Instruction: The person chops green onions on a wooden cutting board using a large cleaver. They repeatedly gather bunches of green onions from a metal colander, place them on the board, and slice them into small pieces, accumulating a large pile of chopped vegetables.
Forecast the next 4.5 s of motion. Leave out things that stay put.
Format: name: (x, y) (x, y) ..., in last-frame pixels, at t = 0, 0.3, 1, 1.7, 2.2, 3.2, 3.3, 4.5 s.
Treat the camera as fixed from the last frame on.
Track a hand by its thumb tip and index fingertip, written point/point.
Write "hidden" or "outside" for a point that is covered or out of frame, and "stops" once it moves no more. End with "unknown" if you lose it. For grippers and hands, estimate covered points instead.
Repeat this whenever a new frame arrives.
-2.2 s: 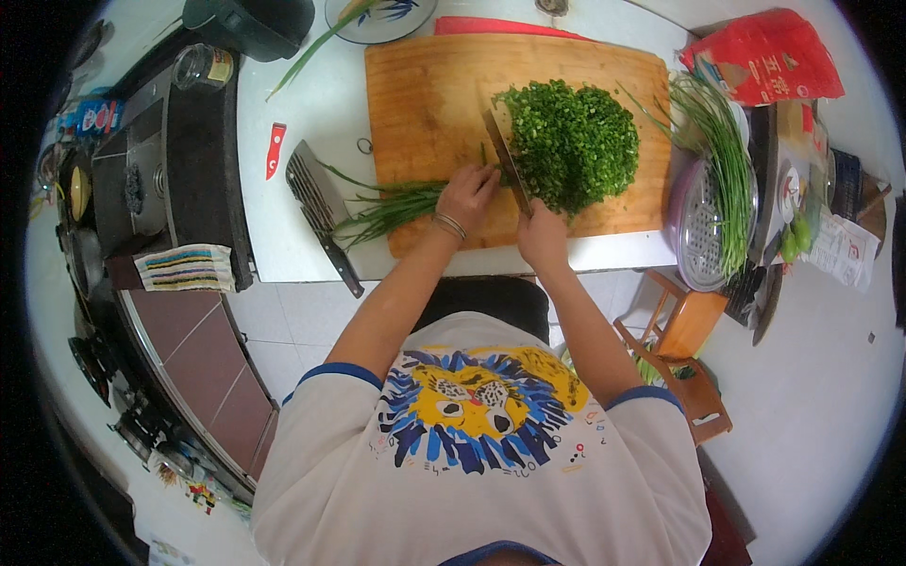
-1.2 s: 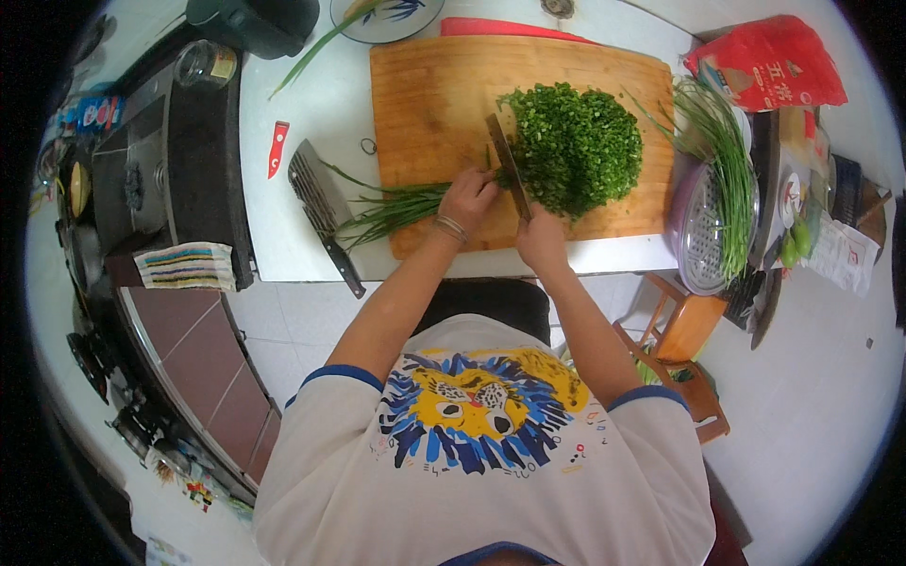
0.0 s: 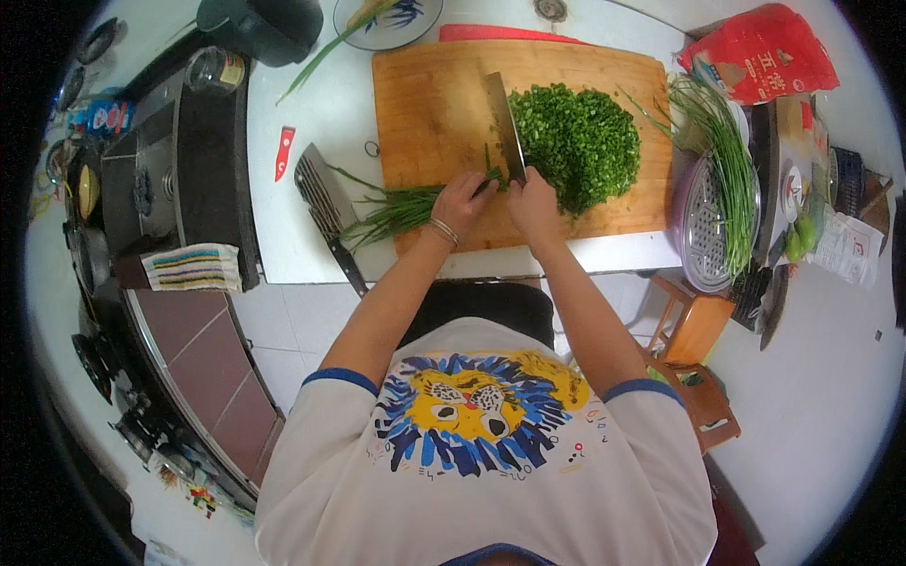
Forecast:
large steel cleaver: (505, 127) (500, 160) (493, 160) (535, 152) (519, 159) (521, 138) (519, 140) (510, 153)
bunch of green onions: (413, 204) (413, 202) (413, 201) (404, 177) (423, 199) (429, 195) stops
left hand: (482, 193)/(492, 177) (482, 193)/(493, 179) (482, 195)/(488, 183) (478, 180)/(494, 173) (489, 185)/(499, 174) (496, 192)/(506, 176) (501, 189)/(510, 174) (495, 192)/(500, 182)
right hand: (515, 183)/(520, 180) (520, 216)/(523, 215) (515, 213)/(520, 212) (529, 206)/(533, 202) (527, 211)/(532, 214) (540, 189)/(545, 187) (542, 192)/(546, 190) (529, 209)/(532, 206)

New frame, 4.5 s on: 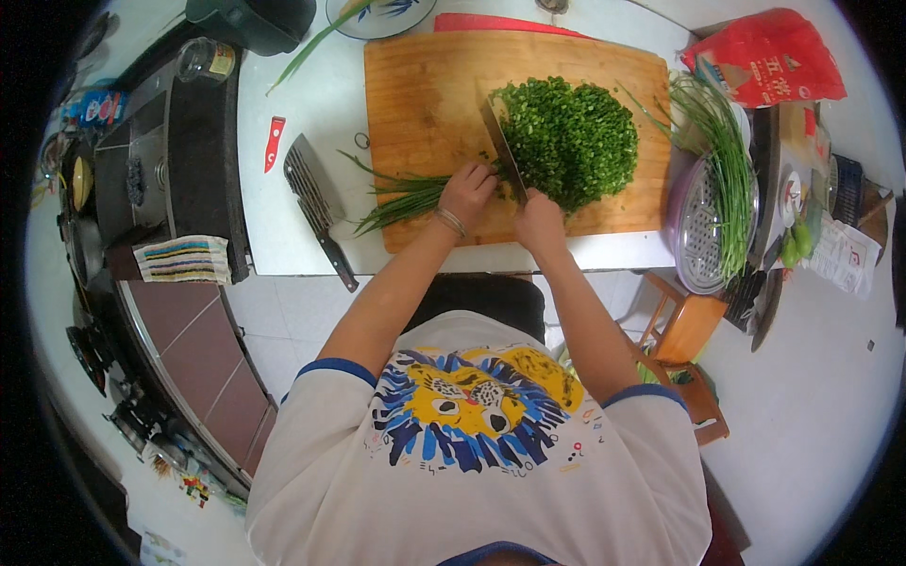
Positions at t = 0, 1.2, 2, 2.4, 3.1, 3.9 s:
large steel cleaver: (504, 149) (500, 146) (490, 156) (490, 135) (490, 147) (508, 134)
right hand: (521, 207)/(525, 203) (519, 201)/(523, 198) (514, 210)/(518, 208) (509, 192)/(513, 188) (513, 202)/(515, 193) (528, 190)/(530, 186)

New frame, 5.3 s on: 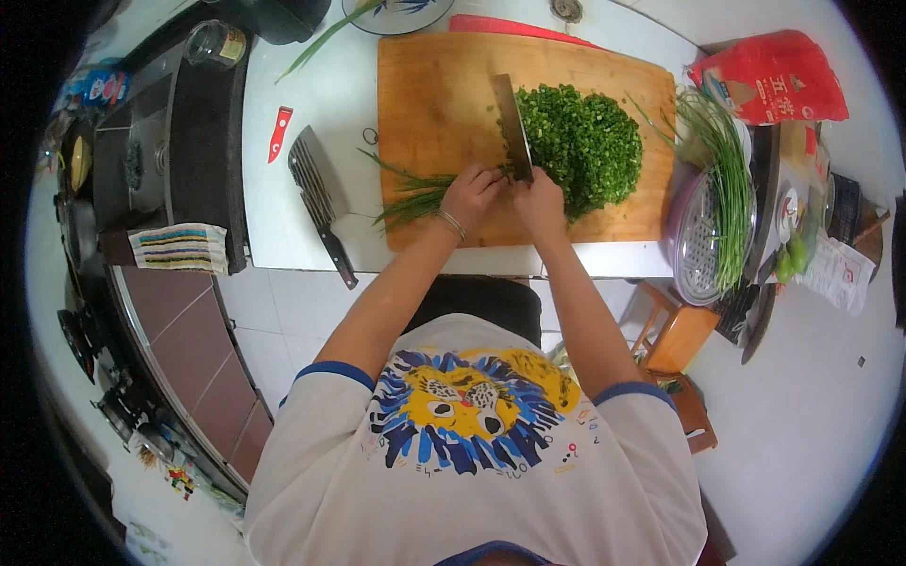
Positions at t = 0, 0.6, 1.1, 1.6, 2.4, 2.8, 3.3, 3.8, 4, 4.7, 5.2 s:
large steel cleaver: (514, 129) (492, 147) (521, 145) (496, 132) (499, 130) (514, 149) (519, 130) (498, 147) (516, 134) (502, 126) (490, 151)
right hand: (522, 182)/(526, 179) (515, 202)/(518, 196) (533, 199)/(538, 200) (520, 188)/(525, 180) (518, 189)/(521, 180) (534, 205)/(537, 202) (529, 182)/(532, 179) (520, 201)/(525, 195) (525, 184)/(530, 178) (516, 181)/(519, 176) (514, 208)/(517, 203)

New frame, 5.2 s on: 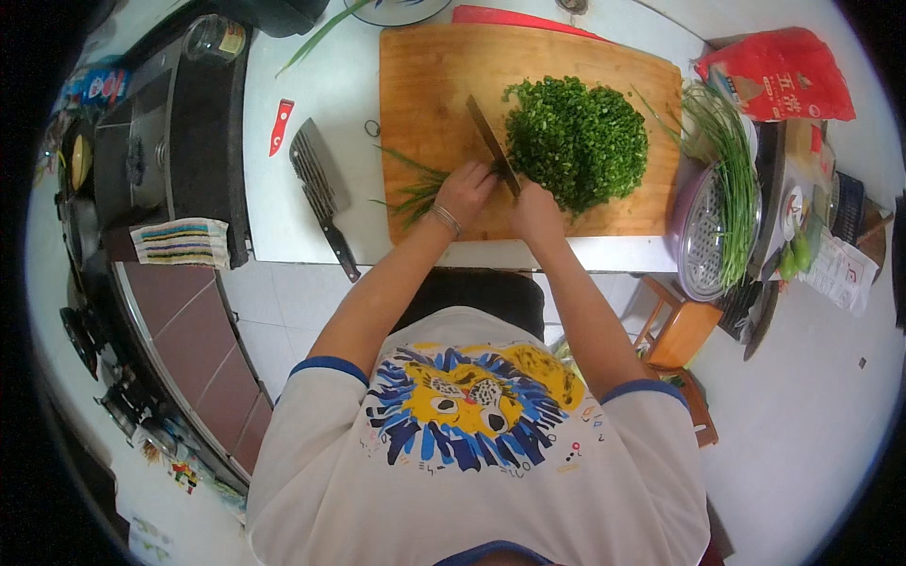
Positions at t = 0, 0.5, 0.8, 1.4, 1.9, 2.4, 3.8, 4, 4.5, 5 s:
large steel cleaver: (493, 146) (517, 137) (510, 151) (507, 140) (489, 125) (511, 145) (523, 130) (523, 144) (509, 124) (499, 140)
bunch of green onions: (430, 188) (442, 185) (442, 185) (439, 186) (434, 190) (444, 185) stops
left hand: (485, 190)/(492, 176) (502, 184)/(512, 170) (498, 183)/(505, 170) (495, 186)/(503, 175) (489, 188)/(498, 174) (500, 184)/(508, 172) (498, 188)/(508, 175) (503, 185)/(510, 173) (493, 188)/(501, 178) (493, 190)/(506, 179)
right hand: (517, 204)/(520, 199) (536, 191)/(541, 192) (533, 207)/(537, 205) (532, 194)/(536, 194) (514, 182)/(516, 174) (535, 201)/(540, 200) (535, 184)/(542, 184) (537, 198)/(543, 200) (525, 183)/(529, 178) (525, 197)/(528, 193)

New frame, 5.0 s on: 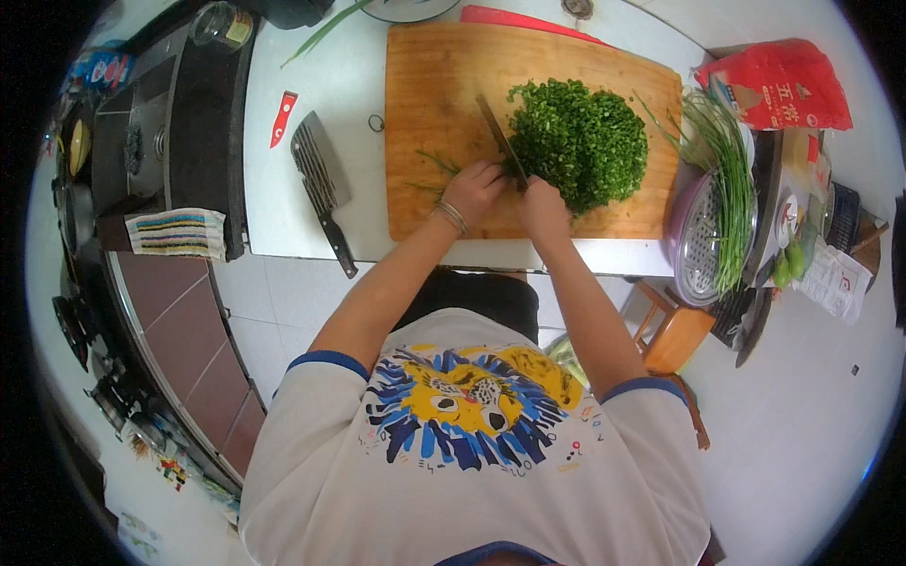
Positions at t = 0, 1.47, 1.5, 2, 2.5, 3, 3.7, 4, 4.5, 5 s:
large steel cleaver: (501, 140) (486, 130) (489, 137) (518, 134) (508, 149) (491, 129) (488, 124) (499, 158) (517, 135) (509, 158)
bunch of green onions: (447, 177) (440, 181) (440, 181) (451, 173) (450, 174) (450, 176) (447, 175) (449, 176) (485, 174) (498, 169)
right hand: (526, 197)/(528, 193) (512, 194)/(516, 189) (514, 197)/(518, 192) (525, 196)/(536, 191) (525, 205)/(533, 207) (514, 181)/(522, 180) (510, 185)/(516, 184) (522, 215)/(529, 215) (528, 192)/(534, 190) (531, 212)/(539, 212)

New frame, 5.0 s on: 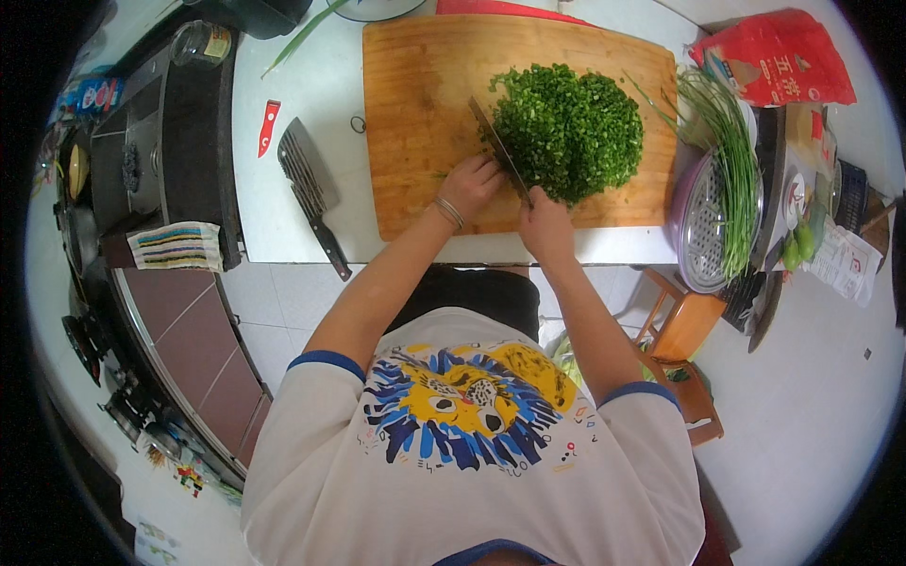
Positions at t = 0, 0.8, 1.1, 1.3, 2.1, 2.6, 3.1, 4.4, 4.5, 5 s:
large steel cleaver: (498, 149) (488, 134) (494, 147) (489, 151) (497, 144) (495, 109) (481, 122) (506, 120) (500, 131) (490, 151)
left hand: (490, 184)/(500, 173) (482, 186)/(493, 174) (486, 189)/(494, 177) (484, 190)/(491, 180) (474, 188)/(482, 178) (474, 188)/(482, 178) (474, 190)/(483, 178) (490, 188)/(498, 175) (491, 189)/(500, 176) (479, 191)/(487, 178)
right hand: (525, 203)/(533, 202) (515, 189)/(523, 188) (519, 202)/(526, 203) (516, 209)/(522, 203) (525, 200)/(530, 202) (516, 164)/(520, 169) (506, 182)/(513, 185) (525, 176)/(531, 182) (522, 186)/(528, 193) (515, 205)/(521, 208)

